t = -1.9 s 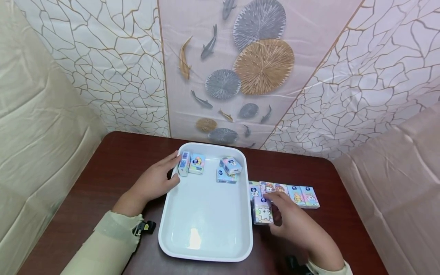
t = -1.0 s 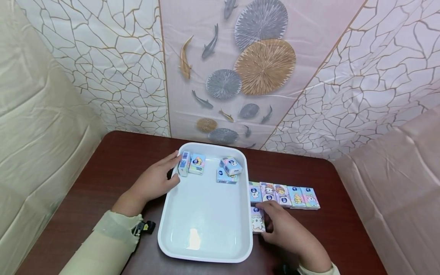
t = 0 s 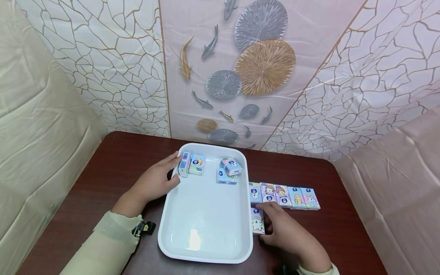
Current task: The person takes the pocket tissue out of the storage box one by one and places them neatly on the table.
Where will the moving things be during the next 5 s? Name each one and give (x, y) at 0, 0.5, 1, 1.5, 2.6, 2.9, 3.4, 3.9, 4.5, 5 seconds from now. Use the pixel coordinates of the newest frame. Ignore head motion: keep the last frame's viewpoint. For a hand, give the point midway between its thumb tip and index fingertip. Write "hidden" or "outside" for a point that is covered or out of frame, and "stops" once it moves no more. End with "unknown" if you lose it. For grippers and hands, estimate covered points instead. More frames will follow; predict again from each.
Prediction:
right hand: (261, 219) (262, 216) (258, 212) (246, 208) (239, 189) (238, 181) (236, 169) (233, 167) (229, 167) (225, 169)

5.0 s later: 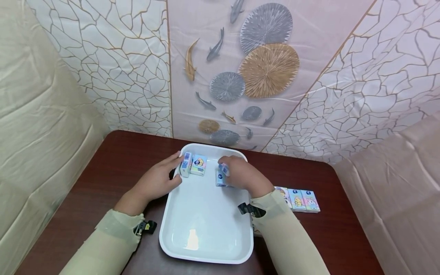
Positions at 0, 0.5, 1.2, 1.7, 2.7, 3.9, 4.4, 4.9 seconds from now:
blue tissue pack with white cartoon: (225, 170) (225, 170) (222, 178) (223, 181) (239, 189) (271, 204) (274, 216) (274, 223)
blue tissue pack with yellow cartoon: (222, 180) (222, 181) (222, 189) stops
right hand: (226, 170) (226, 170) (224, 178) (225, 180) (241, 187) (271, 203) (275, 214) (273, 220)

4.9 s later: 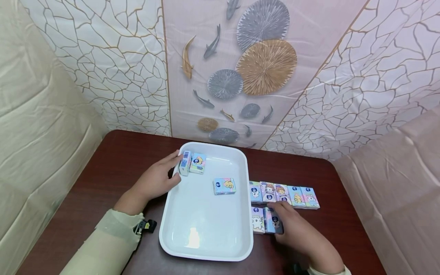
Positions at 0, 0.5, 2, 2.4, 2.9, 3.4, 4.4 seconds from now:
right hand: (273, 218) (273, 217) (256, 199) (243, 189) (231, 180) (226, 179) (223, 183)

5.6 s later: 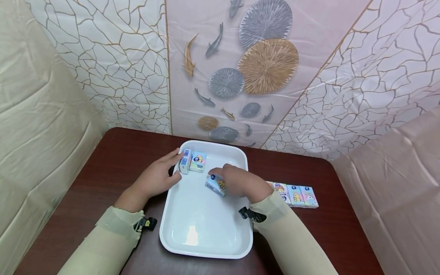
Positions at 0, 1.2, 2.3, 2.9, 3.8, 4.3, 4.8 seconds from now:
blue tissue pack with yellow cartoon: (217, 184) (242, 189) (267, 204) (280, 218) (288, 219) stops
right hand: (222, 181) (246, 189) (269, 204) (282, 216) (292, 218) stops

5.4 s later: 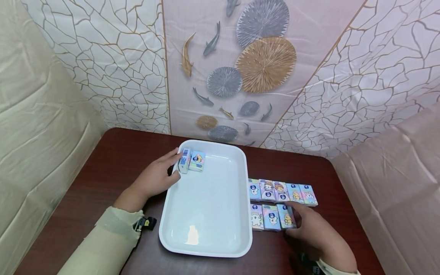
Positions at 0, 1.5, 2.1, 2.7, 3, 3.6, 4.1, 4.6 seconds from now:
right hand: (288, 216) (259, 191) (246, 182) (230, 176) (224, 172) (215, 166) (210, 163) (209, 159)

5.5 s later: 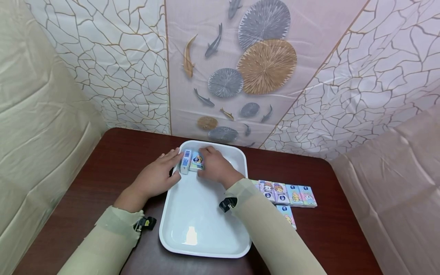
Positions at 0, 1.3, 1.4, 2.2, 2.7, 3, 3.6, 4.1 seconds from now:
blue and green pocket tissue pack: (197, 161) (202, 171) (203, 171) (214, 172) (224, 179) (235, 185) (256, 198) (278, 208)
right hand: (203, 159) (207, 170) (208, 169) (218, 171) (229, 178) (239, 184) (258, 196) (280, 205)

